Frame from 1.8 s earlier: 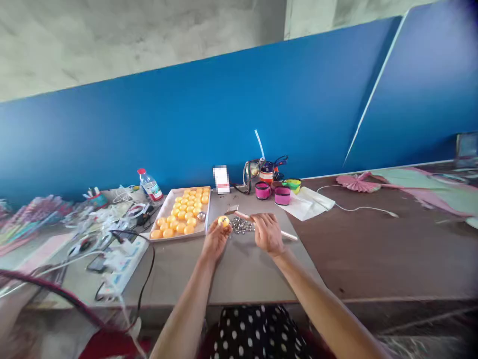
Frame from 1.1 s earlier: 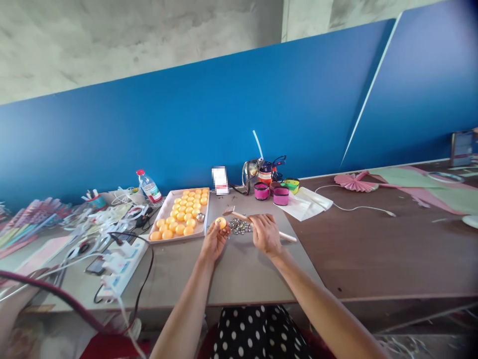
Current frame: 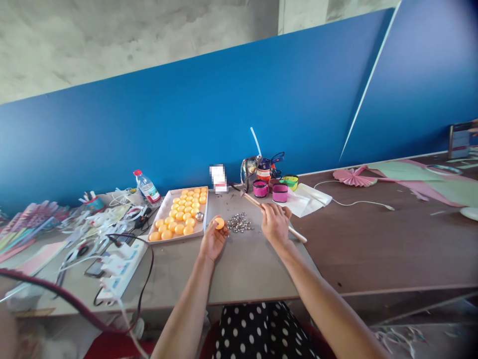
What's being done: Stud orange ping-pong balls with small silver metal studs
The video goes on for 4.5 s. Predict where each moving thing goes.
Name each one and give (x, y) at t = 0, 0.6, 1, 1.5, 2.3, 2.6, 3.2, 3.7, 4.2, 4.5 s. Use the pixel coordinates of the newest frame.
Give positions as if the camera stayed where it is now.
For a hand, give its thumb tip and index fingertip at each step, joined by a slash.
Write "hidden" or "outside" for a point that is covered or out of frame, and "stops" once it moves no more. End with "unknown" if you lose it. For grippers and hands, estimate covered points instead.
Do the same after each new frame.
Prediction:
orange ping-pong ball: (219, 222) (221, 223) (222, 223) (220, 221) (221, 221) (222, 221) (223, 221) (225, 223) (229, 224) (231, 225)
wooden-handled hammer: (270, 211) (285, 217) (289, 221) (292, 225) stops
left hand: (218, 222)/(220, 217) (221, 222)/(222, 218) (222, 223)/(224, 218) (220, 222)/(221, 215) (220, 223)/(222, 214) (220, 222)/(223, 216) (222, 223)/(224, 217) (224, 223)/(226, 217) (229, 226)/(230, 219) (231, 227)/(233, 220)
right hand: (265, 212)/(260, 206) (273, 210)/(270, 206) (279, 214)/(275, 211) (262, 219)/(260, 219) (262, 232)/(257, 232) (261, 228)/(256, 228) (262, 227)/(258, 228) (252, 226)/(248, 226) (244, 227)/(243, 225) (243, 227)/(244, 227)

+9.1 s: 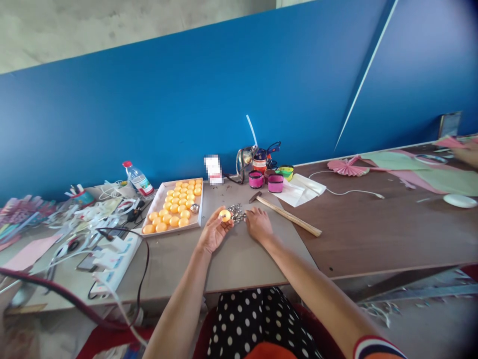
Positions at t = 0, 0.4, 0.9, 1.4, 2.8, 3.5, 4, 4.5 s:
left hand: (223, 217)/(225, 207) (223, 218)/(225, 208) (223, 218)/(225, 208) (224, 218)/(226, 209) (231, 222)/(233, 218) stops

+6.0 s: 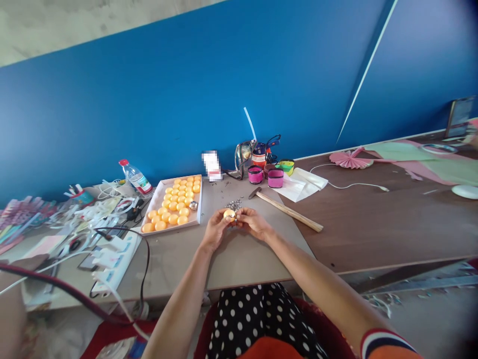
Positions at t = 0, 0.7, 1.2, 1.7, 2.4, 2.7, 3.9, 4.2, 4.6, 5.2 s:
orange ping-pong ball: (229, 214) (226, 213) (224, 212) (221, 213) (218, 212) (216, 213) (218, 209) (222, 210) (223, 210) (226, 212)
left hand: (230, 218)/(229, 212) (224, 215)/(225, 209) (223, 214)/(224, 208) (225, 215)/(225, 211) (228, 217)/(229, 215) (225, 218)/(228, 217) (218, 211)/(217, 205) (223, 213)/(220, 204) (223, 214)/(222, 204) (225, 216)/(226, 205)
right hand: (236, 217)/(240, 216) (242, 215)/(245, 215) (241, 218)/(242, 214) (241, 218)/(239, 214) (235, 221)/(230, 217) (233, 225)/(227, 219) (250, 217)/(246, 218) (252, 221)/(248, 224) (250, 217)/(246, 218) (242, 211)/(241, 211)

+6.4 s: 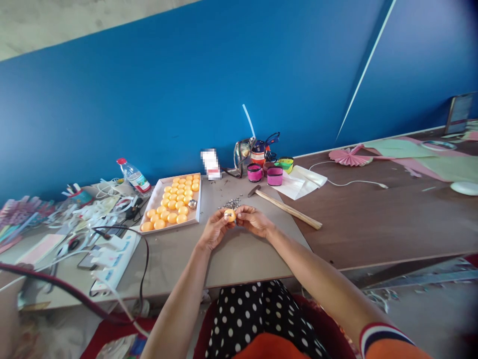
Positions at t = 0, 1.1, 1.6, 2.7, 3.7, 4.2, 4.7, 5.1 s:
right hand: (238, 216)/(239, 214) (238, 217)/(238, 216) (237, 218)/(238, 216) (236, 218)/(238, 218) (235, 217)/(237, 217) (235, 216)/(239, 216) (255, 203)/(252, 201) (272, 202)/(272, 197)

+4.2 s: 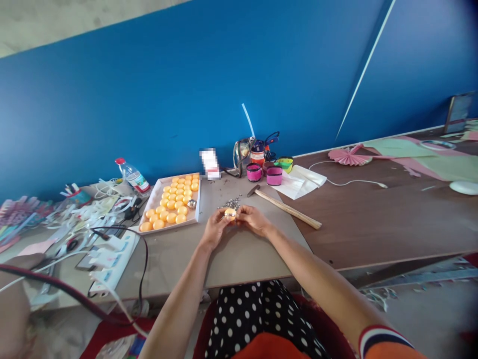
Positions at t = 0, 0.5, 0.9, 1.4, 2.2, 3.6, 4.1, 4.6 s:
orange ping-pong ball: (230, 212) (225, 210) (223, 211) (225, 212) (218, 212) stops
left hand: (231, 218)/(231, 212) (224, 214)/(224, 207) (225, 215)/(223, 207) (226, 215)/(225, 206) (214, 208)/(219, 207) stops
right hand: (235, 216)/(239, 216) (254, 203)/(251, 201) (271, 202)/(271, 196) (274, 202)/(272, 198) (250, 206)/(246, 199) (239, 217)/(237, 216) stops

